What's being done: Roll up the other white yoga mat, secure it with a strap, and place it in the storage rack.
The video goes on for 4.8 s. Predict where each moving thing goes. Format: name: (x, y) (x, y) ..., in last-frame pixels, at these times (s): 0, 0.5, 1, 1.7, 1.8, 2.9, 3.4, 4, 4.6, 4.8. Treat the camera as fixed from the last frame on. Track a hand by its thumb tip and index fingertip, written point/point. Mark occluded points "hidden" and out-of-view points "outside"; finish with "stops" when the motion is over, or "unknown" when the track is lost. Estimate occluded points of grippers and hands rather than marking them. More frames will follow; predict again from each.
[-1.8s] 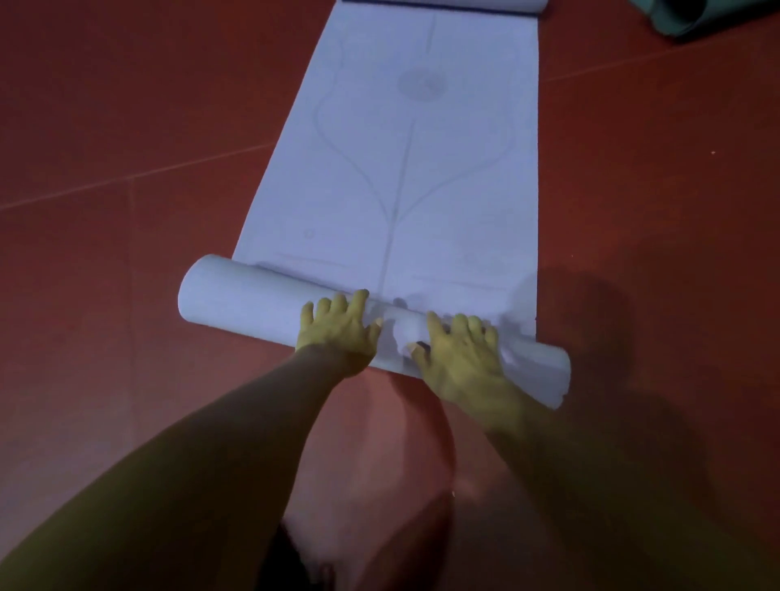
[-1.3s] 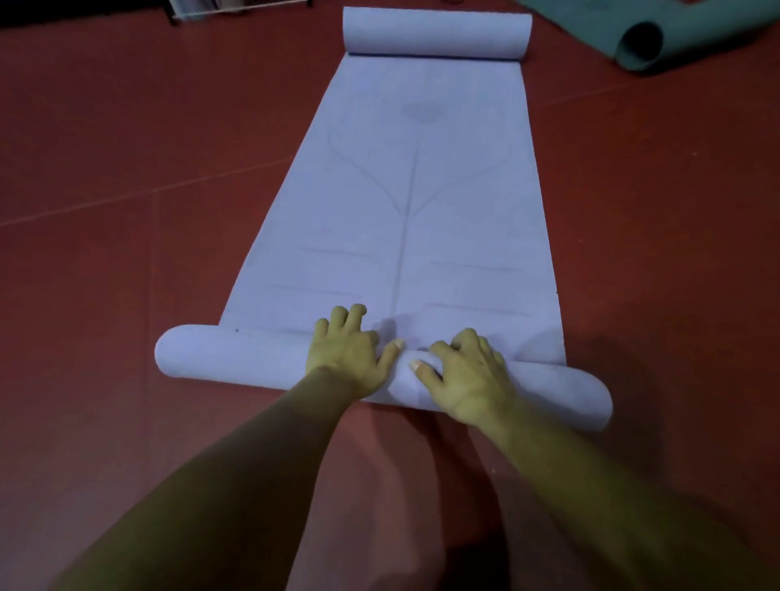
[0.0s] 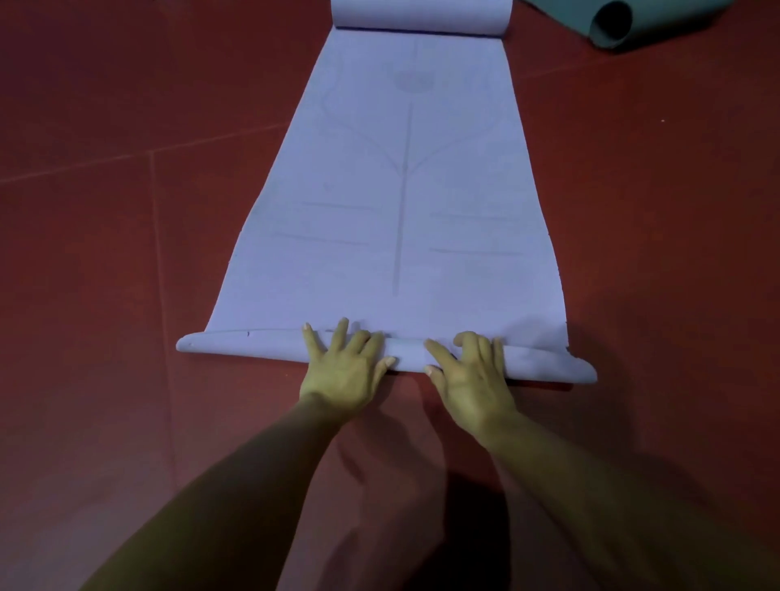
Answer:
white yoga mat: (402, 201) (404, 203) (406, 200) (406, 192) (407, 189) (410, 175) (417, 163) (405, 143) (400, 133) (401, 135)
left hand: (384, 360)/(370, 346) (390, 354)/(370, 341) (392, 334)/(365, 333) (399, 327)/(387, 312) (398, 324)/(387, 310) (394, 296)/(385, 282) (395, 291)/(390, 285) (398, 271)/(389, 260) (396, 255)/(390, 253) (397, 247)/(388, 244)
right hand: (431, 373)/(437, 345) (434, 361)/(438, 353) (438, 341)/(437, 337) (417, 325)/(423, 319) (416, 322)/(425, 314) (420, 323)/(426, 302) (423, 296)/(426, 289) (417, 273)/(422, 265) (414, 272)/(423, 261) (415, 262)/(422, 251)

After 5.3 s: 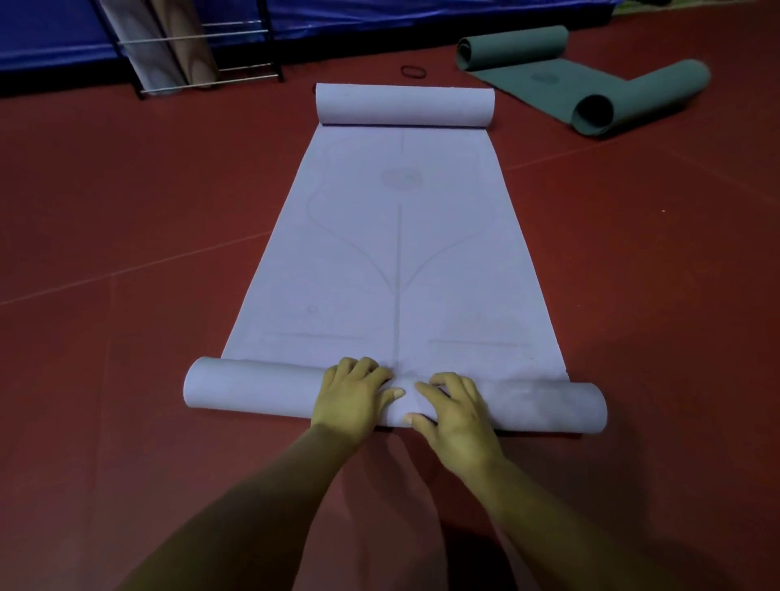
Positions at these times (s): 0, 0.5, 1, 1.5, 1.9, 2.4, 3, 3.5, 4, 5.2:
white yoga mat: (397, 268) (398, 261) (391, 249) (385, 231) (389, 230) (396, 224) (397, 213) (400, 204) (405, 196) (397, 169)
left hand: (398, 388)/(387, 381) (392, 370)/(386, 362) (393, 367)/(384, 356) (396, 343)/(390, 331) (391, 337)/(383, 331) (394, 314)/(389, 315) (394, 292)/(389, 290) (397, 284)/(391, 280) (400, 279)/(392, 270) (406, 228)/(402, 238)
right hand: (411, 413)/(420, 390) (411, 381)/(418, 366) (409, 365)/(417, 351) (406, 369)/(417, 339) (411, 352)/(421, 334) (413, 337)/(420, 321) (414, 317)/(422, 300) (418, 292)/(427, 282) (418, 276)/(425, 274) (419, 252)/(428, 245)

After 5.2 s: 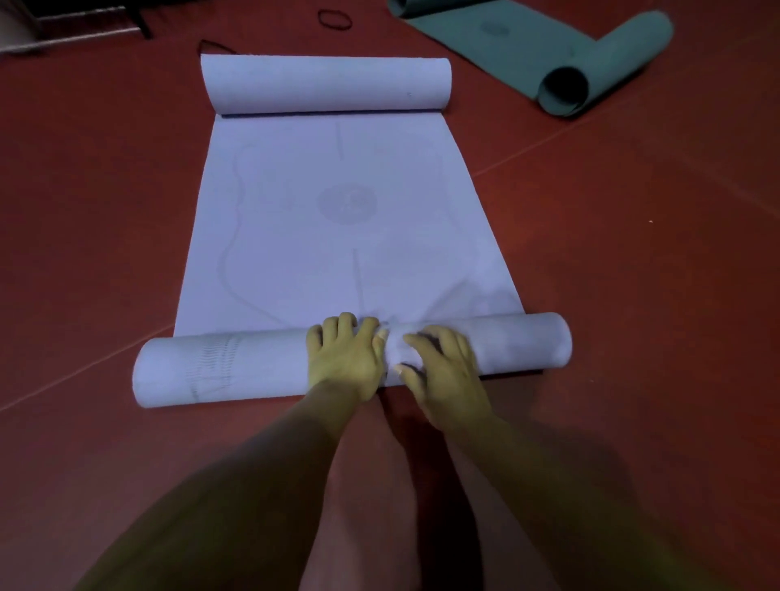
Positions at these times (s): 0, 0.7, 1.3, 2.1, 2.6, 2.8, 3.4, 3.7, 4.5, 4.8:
white yoga mat: (353, 234) (351, 216) (353, 200) (356, 178) (358, 159) (355, 153) (343, 135) (336, 131) (344, 114) (345, 108)
left hand: (382, 334)/(372, 326) (379, 325)/(365, 312) (371, 282)/(358, 277) (375, 259)/(362, 249) (372, 221)/(360, 216) (373, 227)/(362, 217) (365, 200)/(359, 192) (365, 183)/(359, 181) (362, 144)/(355, 154) (365, 150)/(354, 146)
right hand: (404, 366)/(412, 342) (395, 315)/(399, 307) (394, 291)/(405, 279) (396, 248)/(405, 237) (403, 231)/(412, 223) (400, 210)/(407, 207) (387, 184)/(394, 188) (394, 198)/(396, 190) (385, 162)/(395, 156) (384, 146)/(392, 145)

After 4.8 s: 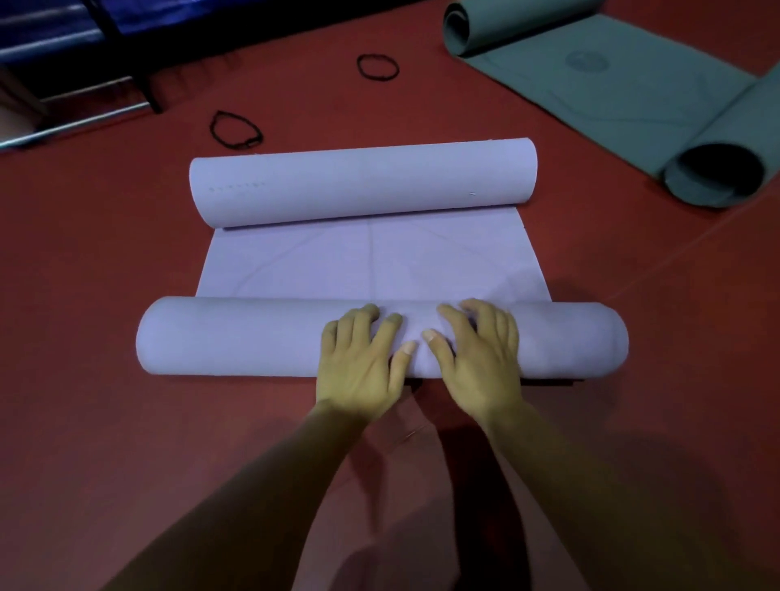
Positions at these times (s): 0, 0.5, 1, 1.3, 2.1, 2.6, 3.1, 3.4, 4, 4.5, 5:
white yoga mat: (374, 264) (389, 241) (388, 222) (379, 209) (371, 200) (380, 191) (378, 196) (379, 194) (382, 192) (383, 186) (379, 185)
left hand: (402, 340)/(387, 319) (400, 271)/(385, 263) (404, 239)/(389, 235) (396, 236)/(386, 225) (391, 204)/(380, 210) (398, 178)/(383, 165) (400, 181)/(383, 156) (401, 168)/(384, 168) (402, 187)/(374, 168) (404, 179)/(375, 156) (401, 169)/(367, 136)
right hand: (433, 330)/(446, 312) (439, 295)/(456, 277) (439, 258)/(455, 242) (438, 227)/(450, 223) (434, 214)/(445, 208) (425, 174)/(431, 171) (413, 164)/(416, 154) (412, 162)/(416, 149) (410, 167)/(416, 134) (408, 168)/(415, 139) (403, 149)/(415, 114)

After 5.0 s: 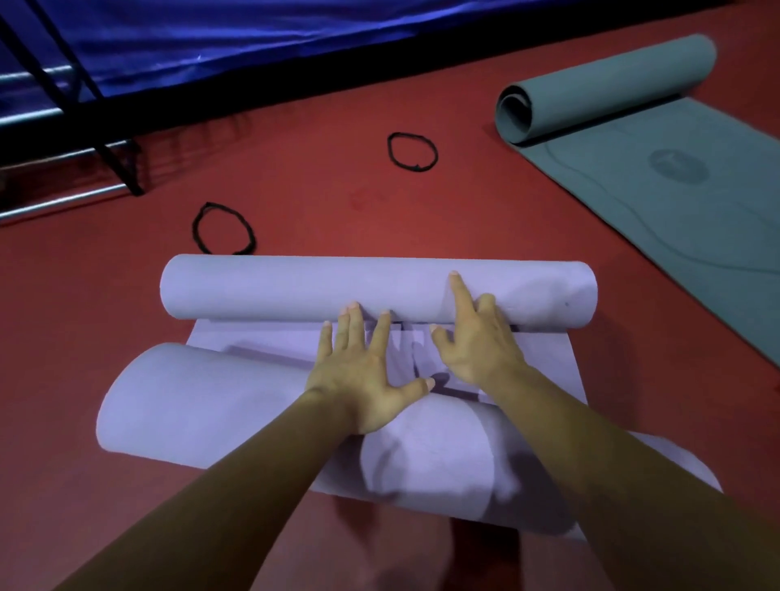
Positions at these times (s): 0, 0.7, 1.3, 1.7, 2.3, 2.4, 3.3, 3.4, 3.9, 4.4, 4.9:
white yoga mat: (395, 383) (393, 356) (385, 342) (386, 342) (391, 331) (390, 329) (389, 304) (388, 301) (375, 289) (396, 278) (408, 280)
left hand: (431, 380)/(386, 305) (446, 336)/(412, 268) (434, 311)/(401, 254) (419, 301)/(393, 253) (414, 338)/(390, 271) (414, 333)/(391, 270) (407, 303)/(382, 272) (411, 303)/(385, 271) (413, 283)/(393, 266) (423, 275)/(394, 257) (420, 289)/(377, 268)
right hand: (435, 325)/(457, 272) (448, 290)/(452, 248) (431, 351)/(444, 343) (426, 356)/(438, 362) (435, 352)/(455, 350) (435, 348)/(455, 348) (447, 289)/(457, 306) (444, 280)/(455, 302) (434, 303)/(445, 281) (440, 260)/(445, 268) (437, 241)/(435, 220)

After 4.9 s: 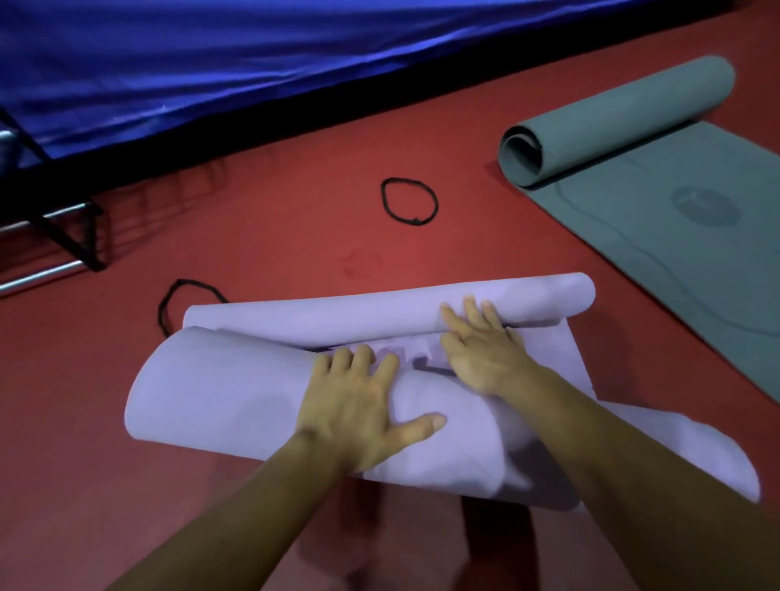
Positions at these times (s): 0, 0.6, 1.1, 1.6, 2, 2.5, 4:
white yoga mat: (417, 390) (416, 373) (410, 372) (376, 379) (391, 366) (401, 361) (416, 332)
left hand: (435, 417)/(379, 377) (448, 359)/(395, 311) (444, 399)/(380, 340) (431, 398)/(386, 324) (385, 309)/(349, 267) (380, 306)/(354, 259) (401, 306)/(362, 246)
right hand: (448, 335)/(443, 303) (445, 316)/(441, 277) (418, 306)/(438, 235) (416, 297)/(432, 244) (424, 305)/(430, 249) (421, 354)/(436, 317) (429, 317)/(441, 319)

